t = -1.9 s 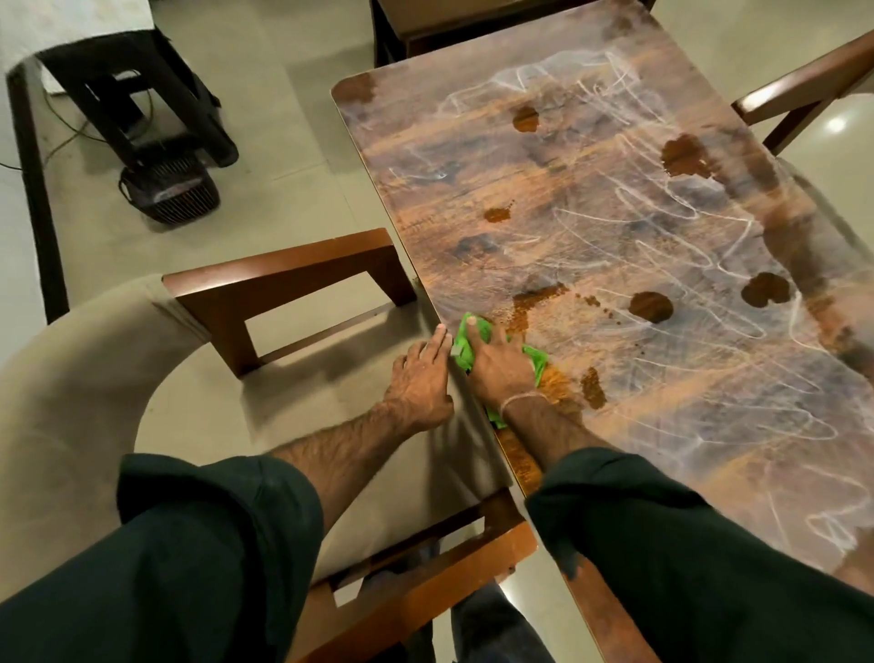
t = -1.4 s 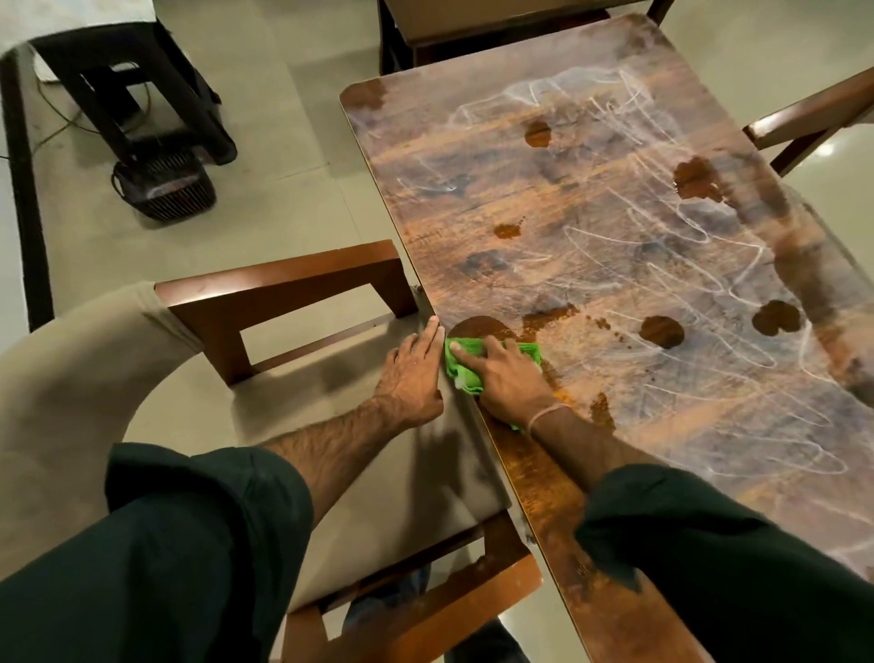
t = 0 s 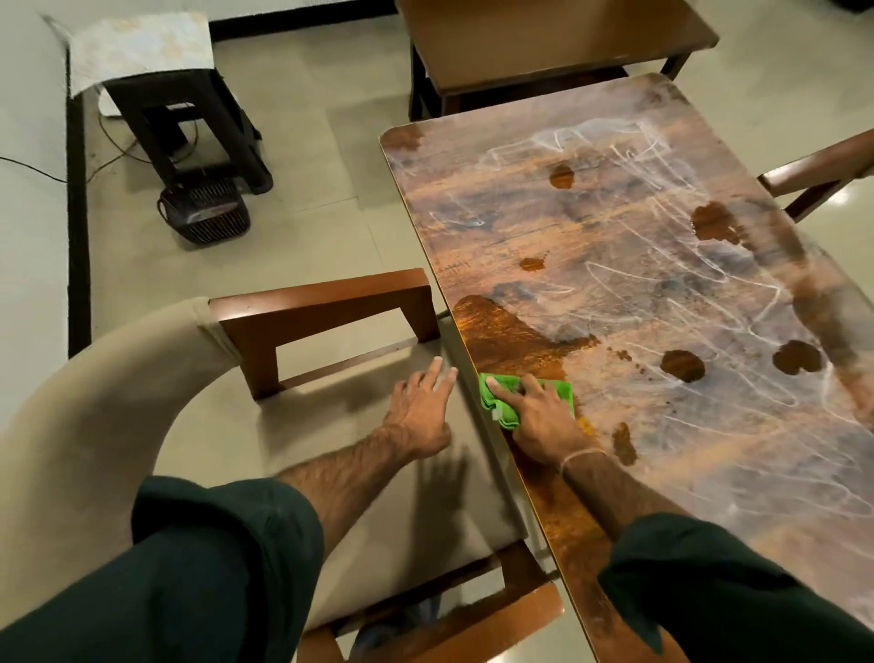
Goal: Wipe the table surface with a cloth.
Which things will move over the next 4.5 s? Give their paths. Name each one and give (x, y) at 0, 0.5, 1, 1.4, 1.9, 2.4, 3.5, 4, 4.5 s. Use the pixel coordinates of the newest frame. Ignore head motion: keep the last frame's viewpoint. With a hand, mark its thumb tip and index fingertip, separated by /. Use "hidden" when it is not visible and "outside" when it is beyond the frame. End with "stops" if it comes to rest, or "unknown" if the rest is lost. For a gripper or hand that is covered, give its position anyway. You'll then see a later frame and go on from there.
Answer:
green cloth: (520, 401) (603, 610) (390, 641) outside (91, 595) (186, 415) (408, 277) (473, 307) (466, 309)
left hand: (443, 426)/(450, 364) (454, 592)/(453, 514) outside/(355, 597) outside/(161, 636) (70, 617)/(97, 565) (156, 409)/(195, 385) (347, 197)/(388, 195) (444, 202)/(481, 206) (461, 204)/(499, 209)
right hand: (520, 421)/(491, 377) (584, 606)/(557, 558) outside/(384, 616) outside/(178, 638) (85, 610)/(90, 566) (188, 407)/(200, 392) (411, 273)/(428, 273) (455, 284)/(491, 286) (448, 294)/(473, 300)

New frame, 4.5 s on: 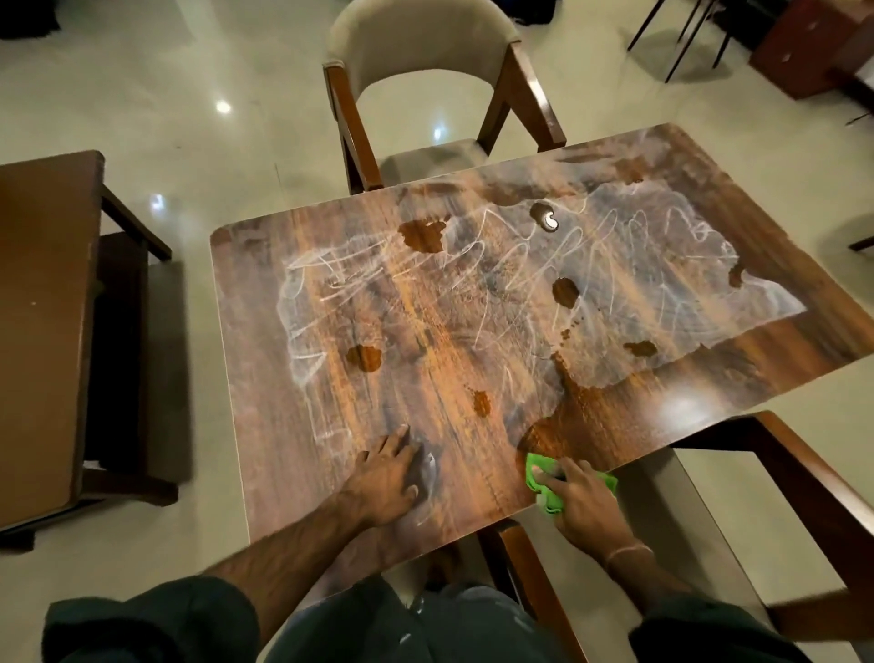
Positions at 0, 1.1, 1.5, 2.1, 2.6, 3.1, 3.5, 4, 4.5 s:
green cloth: (561, 483) (528, 493) (513, 490) (483, 483) (476, 509) (472, 480) (467, 481) (454, 501) (457, 502)
left hand: (418, 485)/(416, 436) (413, 517)/(408, 453) (400, 523)/(397, 464) (397, 528)/(388, 469) (395, 543)/(385, 472) (394, 549)/(379, 475) (389, 554)/(376, 476) (388, 558)/(374, 478) (370, 558)/(344, 485)
right hand: (548, 503)/(537, 472) (518, 517)/(503, 500) (511, 520)/(486, 507) (477, 499)/(451, 470) (475, 530)/(453, 518) (465, 491)/(461, 475) (461, 497)/(446, 480) (445, 531)/(409, 507) (453, 511)/(438, 501)

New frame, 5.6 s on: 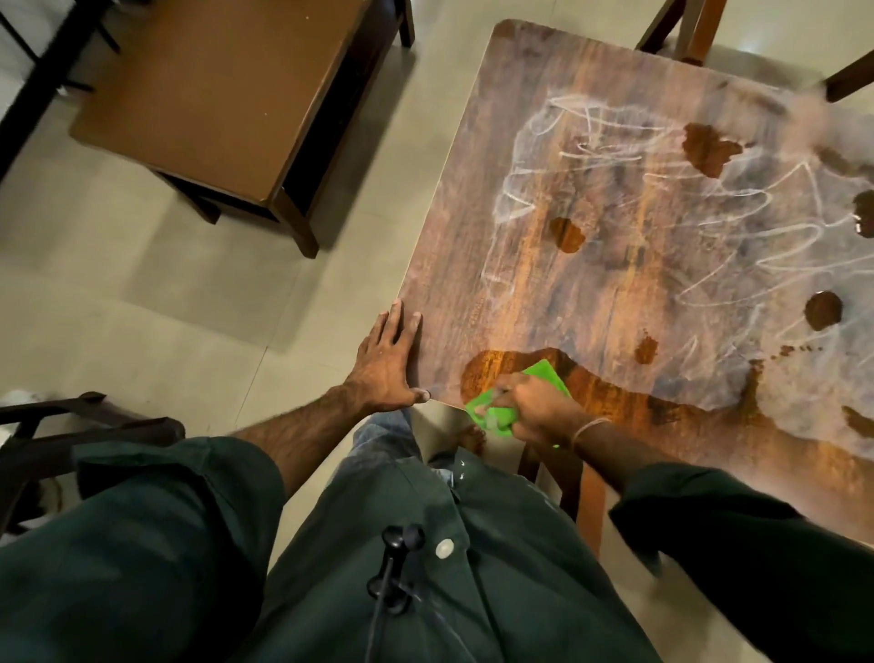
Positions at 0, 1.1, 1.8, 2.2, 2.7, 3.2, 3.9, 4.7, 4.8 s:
green cloth: (516, 401) (451, 382) (421, 362) (402, 354) (436, 339) (443, 307) (467, 309) (503, 302) (493, 274)
left hand: (437, 396)/(415, 310) (403, 390)/(378, 326) (370, 383)/(390, 325) (369, 340)/(393, 291) (389, 273)/(426, 241) (420, 246)/(458, 232) (431, 242)/(476, 229) (456, 202)/(508, 195) (460, 198)/(515, 190)
right hand: (502, 419)/(495, 408) (441, 406)/(422, 393) (404, 377)/(387, 334) (391, 359)/(391, 311) (445, 330)/(464, 305) (450, 302)/(482, 287) (478, 308)/(514, 302) (491, 282)/(531, 279) (466, 258)/(504, 239)

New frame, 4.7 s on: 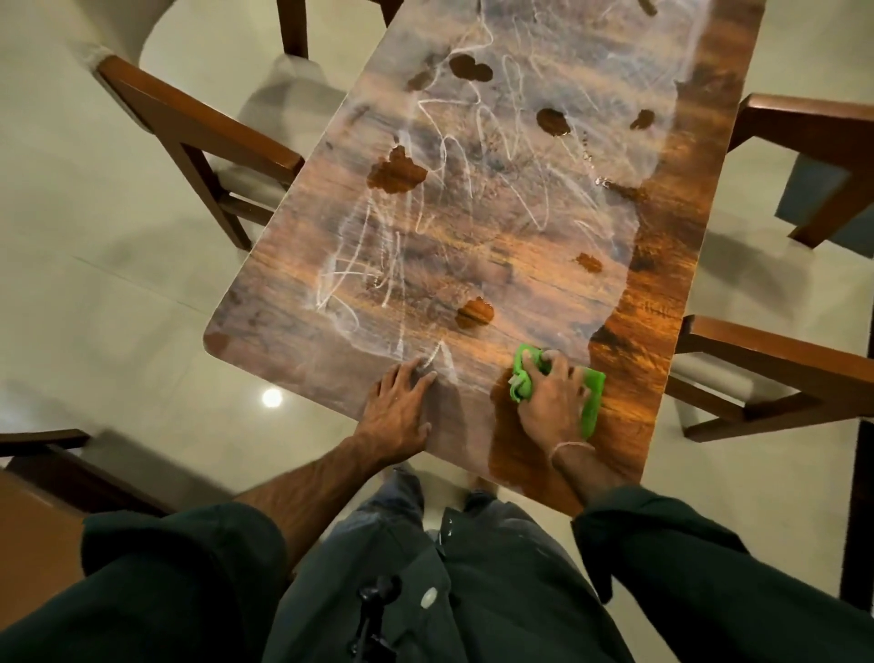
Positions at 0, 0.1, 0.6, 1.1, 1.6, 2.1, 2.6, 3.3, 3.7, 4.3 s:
green cloth: (553, 388) (527, 395) (509, 379) (492, 342) (444, 351) (455, 344) (404, 333) (383, 315) (368, 297) (367, 295)
left hand: (436, 425)/(433, 368) (429, 420)/(426, 359) (414, 387)/(409, 329) (407, 358)/(398, 310) (378, 339)/(378, 291) (361, 336)/(365, 280) (343, 321)/(351, 273) (328, 306)/(327, 253) (310, 301)/(315, 250) (309, 295)/(312, 247)
right hand: (529, 397)/(525, 356) (503, 421)/(485, 378) (488, 408)/(476, 369) (452, 360)/(460, 308) (417, 388)/(405, 337) (418, 378)/(420, 335) (385, 333)/(393, 299) (365, 322)/(368, 287) (341, 302)/(347, 265) (355, 310)/(341, 279)

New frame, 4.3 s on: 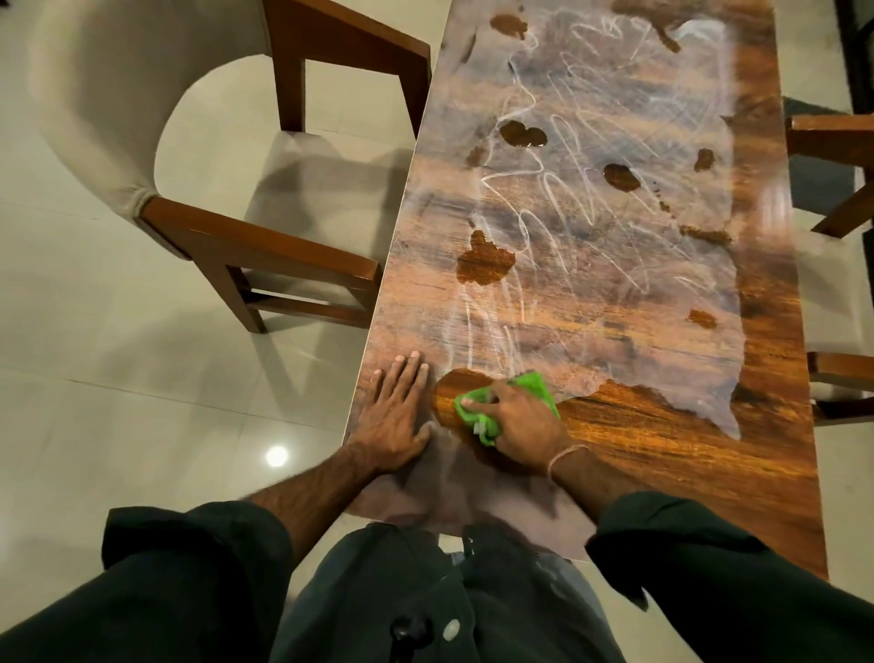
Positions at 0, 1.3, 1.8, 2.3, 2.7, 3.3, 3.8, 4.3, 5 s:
green cloth: (503, 407) (505, 412) (518, 420) (536, 390) (532, 372) (501, 359) (513, 344) (495, 347) (487, 333)
left hand: (436, 418)/(422, 363) (421, 406)/(416, 362) (427, 397)/(421, 359) (435, 376)/(429, 341) (440, 362)/(432, 329) (443, 348)/(440, 314) (453, 342)/(445, 301) (446, 348)/(435, 298) (438, 348)/(437, 295)
right hand: (494, 427)/(466, 394) (487, 428)/(470, 382) (511, 429)/(486, 395) (534, 383)/(525, 343) (526, 363)/(519, 325) (487, 377)/(464, 341) (503, 344)/(491, 304) (476, 348)/(464, 313) (477, 324)/(473, 288)

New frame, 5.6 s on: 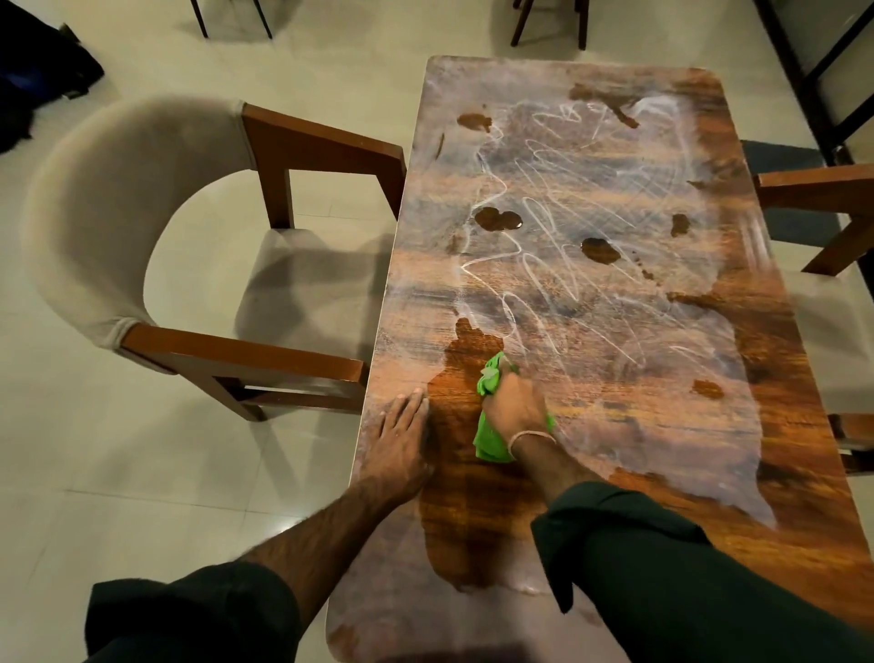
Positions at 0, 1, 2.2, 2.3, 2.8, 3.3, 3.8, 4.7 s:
green cloth: (500, 411) (558, 468) (652, 500) (656, 512) (695, 496) (715, 525) (762, 512) (758, 480)
left hand: (434, 453)/(422, 393) (458, 471)/(463, 412) (585, 507)/(580, 443) (589, 507)/(586, 443) (608, 507)/(598, 445) (614, 507)/(602, 445) (630, 509)/(622, 448) (634, 487)/(624, 434)
right hand: (497, 401)/(500, 367) (559, 461)/(549, 408) (648, 492)/(621, 443) (661, 501)/(625, 449) (708, 481)/(693, 434) (719, 511)/(677, 462) (780, 496)/(772, 457) (768, 466)/(732, 422)

